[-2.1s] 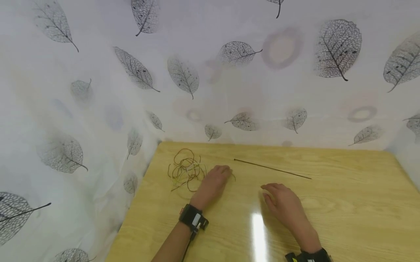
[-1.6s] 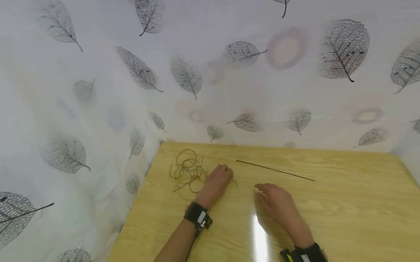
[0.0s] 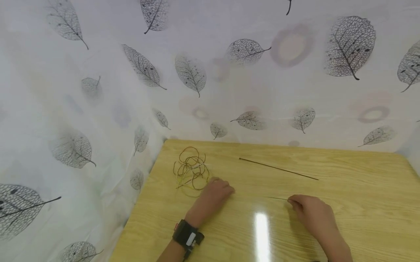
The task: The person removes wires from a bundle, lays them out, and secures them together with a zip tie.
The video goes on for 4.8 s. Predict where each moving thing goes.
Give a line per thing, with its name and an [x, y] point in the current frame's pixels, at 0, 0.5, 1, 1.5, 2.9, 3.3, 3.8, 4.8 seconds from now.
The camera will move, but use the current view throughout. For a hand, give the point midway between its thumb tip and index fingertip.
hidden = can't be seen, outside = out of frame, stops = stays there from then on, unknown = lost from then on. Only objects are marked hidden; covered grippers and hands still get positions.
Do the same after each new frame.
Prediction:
yellow-green wire: [200, 194] [236, 189] [251, 190] [266, 195] [269, 209] [272, 212] [268, 214] [252, 217]
left hand: [233, 193] [222, 189] [208, 188] [198, 187] [179, 204] [182, 205] stops
right hand: [289, 203] [307, 202] [327, 203] [352, 212] [368, 220] [372, 227] [365, 226] [345, 214]

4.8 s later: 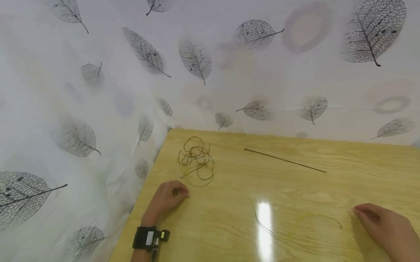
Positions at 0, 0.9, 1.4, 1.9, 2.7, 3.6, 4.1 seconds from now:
yellow wire: hidden hidden [205, 169] [210, 170] [216, 175] [205, 171] [219, 167]
red wire: [194, 141] [194, 141] [194, 141] [194, 141] [189, 156] hidden hidden
tangle of brown and yellow wires: [196, 159] [196, 159] [202, 161] [203, 163] [208, 168] [190, 168] [189, 169]
left hand: [187, 194] [193, 185] [220, 184] [228, 186] [209, 175] [182, 163] [178, 162]
right hand: [354, 210] [310, 193] [264, 194] [233, 190] [245, 180] [257, 173] [285, 173]

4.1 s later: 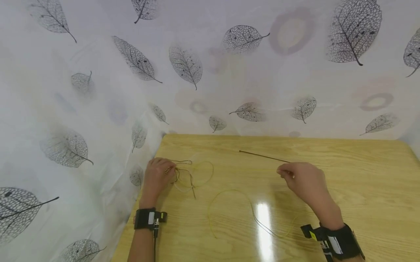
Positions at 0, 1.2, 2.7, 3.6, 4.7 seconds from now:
yellow wire: [213, 170] [228, 170] [241, 170] [247, 170] [261, 178]
right hand: [278, 173] [298, 173] [321, 176] [332, 176] [360, 189]

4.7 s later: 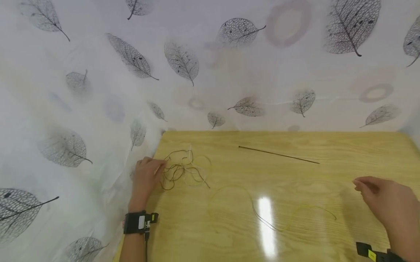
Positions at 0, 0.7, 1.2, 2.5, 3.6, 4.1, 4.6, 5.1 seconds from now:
yellow wire: [259, 173] [276, 196] [271, 203] [269, 190] stops
red wire: hidden hidden hidden [173, 188] [199, 182] [198, 183] [194, 182] [196, 173]
left hand: [165, 165] [182, 190] [184, 192] [177, 181] [206, 171] [205, 172] [198, 174] [190, 174]
right hand: [359, 183] [369, 206] [357, 214] [339, 189] [209, 183] [209, 176] [224, 173] [249, 169]

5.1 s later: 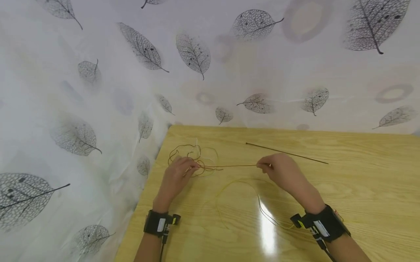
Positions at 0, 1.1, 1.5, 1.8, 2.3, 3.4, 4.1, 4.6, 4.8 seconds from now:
red wire: [203, 167] [253, 168] [267, 177] [272, 184] [276, 195] [266, 183] [261, 186] stops
left hand: [197, 169] [187, 171] [188, 177] [189, 182] [194, 189] [199, 195] [190, 171] [192, 171] [189, 164]
right hand: [258, 166] [322, 170] [346, 181] [358, 190] [359, 201] [335, 208] [316, 191] [309, 186] [300, 181]

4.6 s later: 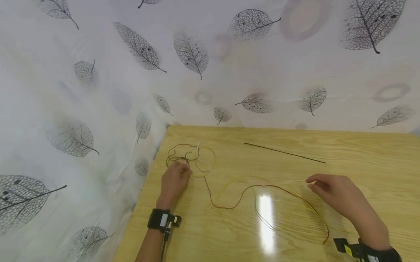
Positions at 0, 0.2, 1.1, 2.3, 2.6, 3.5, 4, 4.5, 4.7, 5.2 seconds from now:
white wire: [192, 159] [192, 160] [200, 153] [228, 158] [243, 157] [268, 170] [274, 184] [277, 192] [278, 197] [275, 201]
left hand: [190, 172] [187, 164] [222, 162] [209, 162] [202, 162] [196, 169] [194, 178] [196, 185] [198, 188] [200, 192]
right hand: [307, 185] [299, 181] [224, 164] [277, 157] [299, 159] [345, 178] [357, 193] [362, 203] [362, 206] [340, 212]

